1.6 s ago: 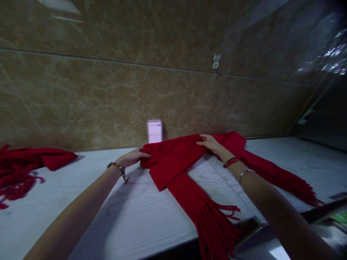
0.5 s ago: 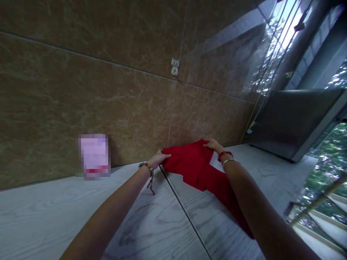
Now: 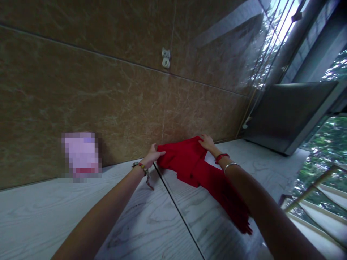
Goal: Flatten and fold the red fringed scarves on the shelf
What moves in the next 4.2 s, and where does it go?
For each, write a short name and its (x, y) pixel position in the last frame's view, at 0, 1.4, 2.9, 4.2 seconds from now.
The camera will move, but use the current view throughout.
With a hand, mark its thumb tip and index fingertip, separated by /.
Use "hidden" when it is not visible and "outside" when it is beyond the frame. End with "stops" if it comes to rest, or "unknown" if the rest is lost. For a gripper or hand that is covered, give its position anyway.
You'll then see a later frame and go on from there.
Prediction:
red fringed scarf: (192, 165) (198, 164) (200, 165) (203, 166)
left hand: (166, 152)/(157, 143) (170, 151)/(168, 143) (176, 163)/(189, 159) (203, 174)/(203, 165)
right hand: (199, 140)/(198, 135) (241, 181)/(229, 173) (249, 185)/(235, 177) (261, 200)/(258, 199)

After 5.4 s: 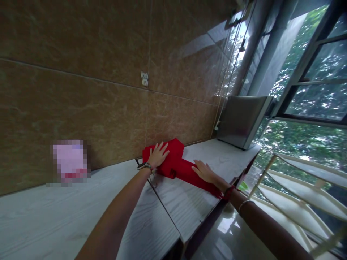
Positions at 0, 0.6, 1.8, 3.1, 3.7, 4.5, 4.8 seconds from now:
red fringed scarf: (175, 163) (169, 163) (167, 162) (167, 172) stops
left hand: (168, 153)/(167, 145) (146, 158)/(146, 150) (146, 152)/(144, 152) outside unknown
right hand: (193, 166)/(193, 160) (159, 161)/(161, 151) (154, 150)/(151, 151) outside outside (116, 171)/(116, 172) (94, 187)/(95, 184)

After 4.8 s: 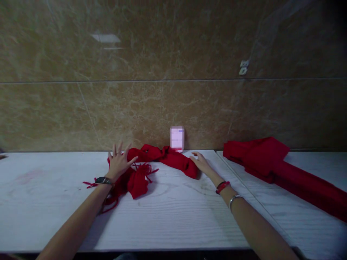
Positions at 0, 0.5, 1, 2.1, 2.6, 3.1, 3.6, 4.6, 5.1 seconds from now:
red fringed scarf: (149, 159) (160, 178) (155, 165) (164, 160) (163, 166) (159, 169) (164, 170) (159, 171) (157, 170)
left hand: (135, 158)/(130, 146) (159, 173)/(164, 163) (148, 157)/(153, 152) (148, 152)/(150, 150) (161, 155)/(162, 152) (155, 171)/(157, 155) (154, 154)/(155, 148) (175, 164)/(171, 160) (177, 164)/(174, 166)
right hand: (191, 157)/(190, 155) (180, 164)/(176, 161) (191, 157)/(189, 157) unknown

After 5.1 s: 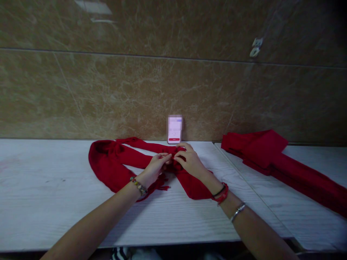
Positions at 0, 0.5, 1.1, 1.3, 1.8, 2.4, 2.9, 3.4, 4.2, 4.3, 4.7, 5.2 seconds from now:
red fringed scarf: (152, 162) (152, 162) (152, 162) (151, 162) (151, 162) (151, 161) (150, 162) (153, 162) (161, 160) (162, 159) (160, 170) (160, 174)
left hand: (174, 155)/(171, 158) (172, 157)/(168, 156) (171, 153)/(166, 148) (173, 152)/(166, 146) (175, 155)/(169, 147) (177, 157)/(171, 149) (174, 157)/(169, 151) (172, 155)/(168, 149) (140, 143)/(139, 138) (138, 142)/(137, 134) (152, 151)/(152, 149) (153, 153)/(152, 156)
right hand: (175, 157)/(174, 159) (174, 159)/(173, 161) (179, 151)/(180, 154) (178, 152)/(178, 154) (177, 156)/(176, 157) (180, 152)/(180, 154) (176, 160)/(176, 162) (186, 147)/(184, 151) (221, 138)/(219, 141) (216, 141)/(215, 146) (189, 151)/(190, 152) (191, 153)/(191, 160)

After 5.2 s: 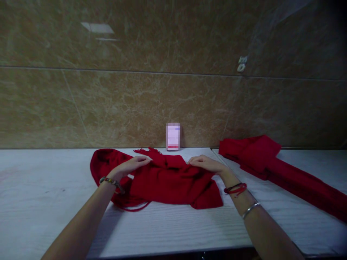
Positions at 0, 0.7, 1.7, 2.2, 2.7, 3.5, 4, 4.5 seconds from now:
red fringed scarf: (160, 181) (155, 183) (162, 174) (167, 160) (166, 166) (165, 170) (163, 171) (162, 172)
left hand: (152, 160)/(152, 163) (157, 160)/(152, 157) (162, 143)/(166, 141) (136, 124)/(144, 121) (150, 126)/(150, 129) (165, 143)/(160, 148) (156, 141)/(155, 145) (173, 147)/(172, 146)
right hand: (189, 159)/(190, 166) (165, 162)/(166, 163) (177, 136)/(175, 138) (201, 115)/(200, 120) (200, 127)/(198, 130) (189, 138)/(188, 139) (177, 146)/(176, 147) (182, 140)/(180, 141)

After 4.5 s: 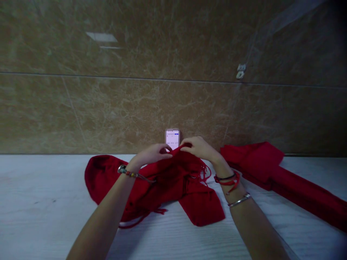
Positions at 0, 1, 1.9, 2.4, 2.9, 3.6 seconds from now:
left hand: (172, 156)/(171, 153) (170, 147)/(169, 150) (163, 158)/(163, 159) (166, 153)/(168, 154) (168, 153)/(170, 155) (167, 155)/(167, 154)
right hand: (181, 148)/(179, 149) (174, 150)/(172, 150) (180, 154)/(179, 153) (171, 155)/(172, 155) (175, 156)/(174, 153) (183, 154)/(184, 153)

